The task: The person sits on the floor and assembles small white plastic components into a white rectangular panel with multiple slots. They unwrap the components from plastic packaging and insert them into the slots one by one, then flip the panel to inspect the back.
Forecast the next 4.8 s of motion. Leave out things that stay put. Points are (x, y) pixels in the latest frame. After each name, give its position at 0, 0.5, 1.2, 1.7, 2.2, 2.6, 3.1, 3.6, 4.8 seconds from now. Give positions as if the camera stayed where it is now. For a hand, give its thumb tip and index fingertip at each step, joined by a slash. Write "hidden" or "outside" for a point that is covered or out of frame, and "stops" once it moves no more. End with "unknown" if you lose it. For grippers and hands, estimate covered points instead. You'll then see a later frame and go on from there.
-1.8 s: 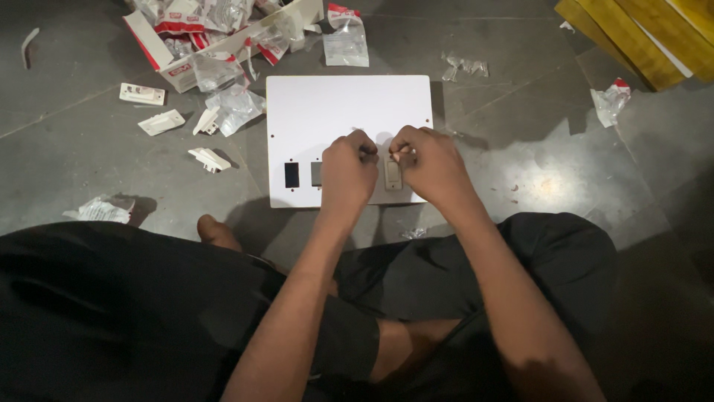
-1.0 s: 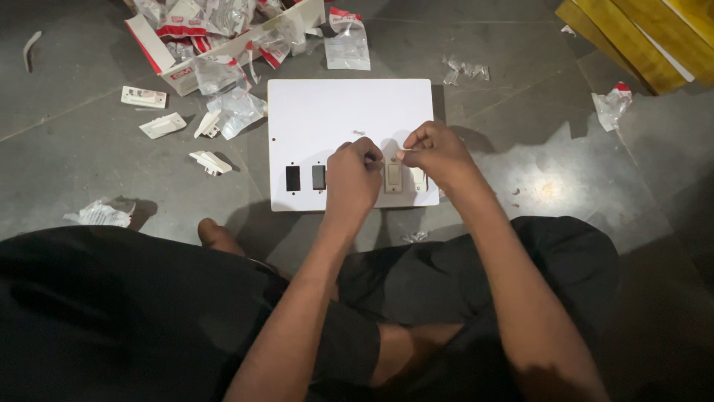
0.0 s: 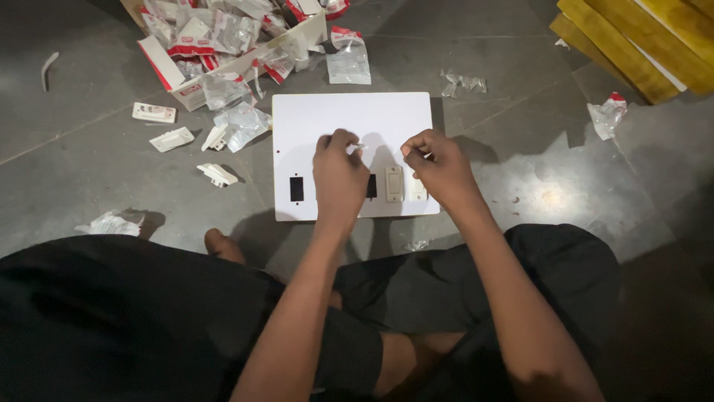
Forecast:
small metal screw: hidden hidden hidden (368, 142) (369, 140) (370, 140) (371, 141) (394, 152) hidden
left hand: (352, 152)/(355, 141) (353, 147)/(357, 141) (350, 149)/(356, 125) (352, 147)/(358, 125) (353, 144)/(357, 125) (352, 144)/(355, 125) (357, 138)/(356, 124) (385, 157)/(384, 136) (388, 190)/(388, 152)
right hand: (402, 152)/(404, 152) (396, 160)/(392, 143) (395, 158)/(378, 137) (388, 160)/(378, 143) (386, 161)/(388, 131) (390, 166)/(391, 119) (389, 166)/(393, 116) (408, 161)/(402, 147) (407, 183)/(403, 174)

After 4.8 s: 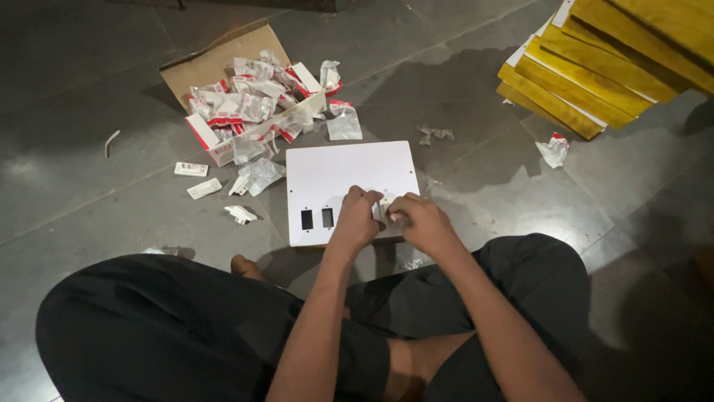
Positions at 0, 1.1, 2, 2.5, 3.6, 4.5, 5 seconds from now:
left hand: (382, 228)/(380, 197) (381, 223)/(379, 196) (383, 222)/(380, 201) (381, 220)/(380, 199) (355, 193)/(350, 187) (387, 185)/(389, 178) (390, 226)/(377, 194)
right hand: (396, 217)/(392, 211) (398, 218)/(399, 208) (395, 221)/(404, 205) (404, 206)/(407, 194) (383, 193)/(388, 190) (404, 186)/(398, 172) (435, 189)/(443, 194)

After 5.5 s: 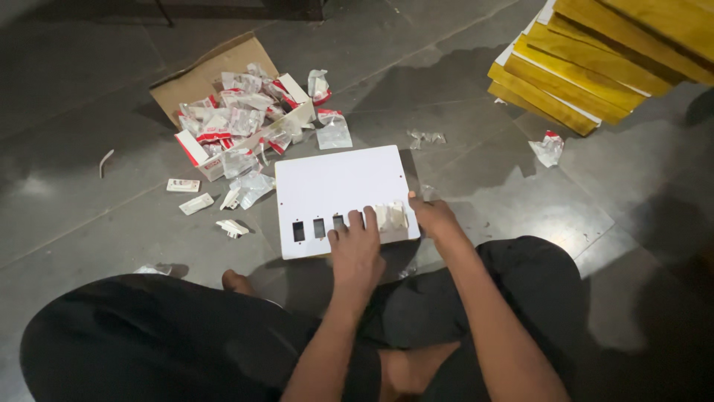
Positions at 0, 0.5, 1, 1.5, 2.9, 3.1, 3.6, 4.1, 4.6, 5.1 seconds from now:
white slotted panel with yellow wooden sides: (345, 200) (348, 184) (349, 173) (352, 157) (384, 165) (387, 164) (382, 158) (394, 161) stops
left hand: (367, 247)/(362, 210) (376, 242)/(359, 189) (381, 232)/(360, 178) (389, 217)/(356, 165) (416, 225)/(387, 173) (418, 223)/(387, 171) (415, 227)/(377, 170) (422, 234)/(386, 174) stops
right hand: (411, 194)/(418, 206) (425, 176)/(421, 191) (432, 166)/(419, 184) (429, 164)/(423, 180) (436, 186)/(420, 182) (431, 184)/(415, 179) (410, 186)/(396, 186) (418, 192)/(405, 192) (424, 189)/(406, 191) (424, 188)/(408, 189)

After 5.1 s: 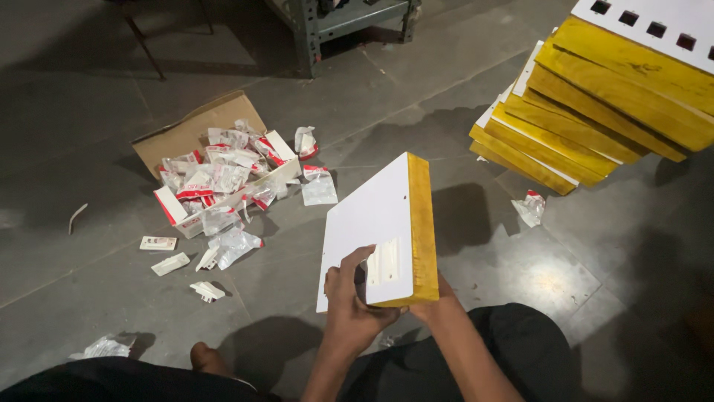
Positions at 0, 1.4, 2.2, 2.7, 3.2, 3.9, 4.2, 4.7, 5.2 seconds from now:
right hand: (406, 252)/(390, 252) (406, 251)/(393, 243) (409, 251)/(397, 244) (408, 246)/(399, 240) (415, 251)/(399, 248) (407, 254)/(389, 256) (406, 251)/(395, 250) (403, 261)/(394, 254) (424, 255)/(402, 253)

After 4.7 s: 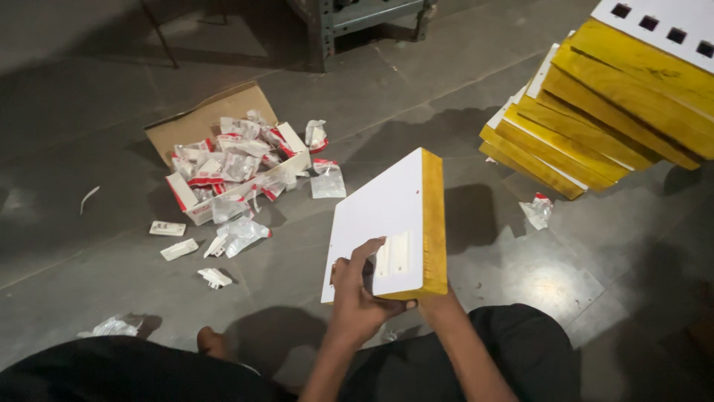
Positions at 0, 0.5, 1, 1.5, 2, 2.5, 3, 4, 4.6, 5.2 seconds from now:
right hand: (409, 258)/(400, 251) (430, 253)/(408, 250) (420, 251)/(403, 251) (416, 249)/(402, 247) (412, 253)/(397, 248) (400, 252)/(387, 253) (414, 251)/(395, 247) (417, 250)/(401, 250) (421, 245)/(401, 244) (410, 252)/(398, 250)

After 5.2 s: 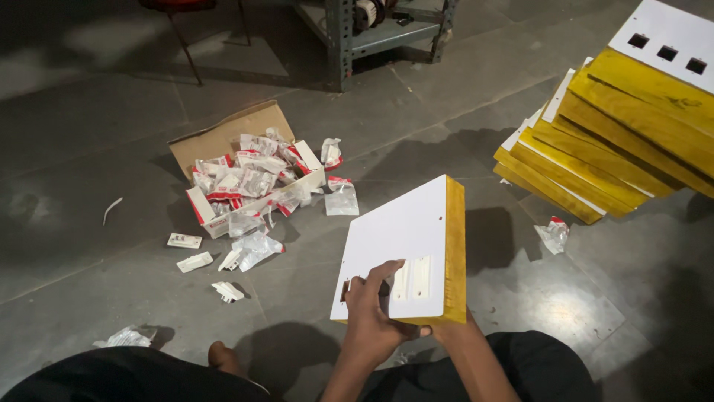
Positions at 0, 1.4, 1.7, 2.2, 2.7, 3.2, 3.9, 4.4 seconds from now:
white slotted panel with yellow wooden sides: (400, 254) (401, 255) (401, 256) (401, 254) (403, 249) (403, 260) (405, 263) (408, 268)
left hand: (430, 339)/(399, 266) (430, 340)/(401, 266) (430, 341)/(401, 267) (429, 339)/(400, 267) (428, 343)/(397, 269) (427, 346)/(404, 270) (427, 346)/(402, 272) (417, 345)/(403, 279)

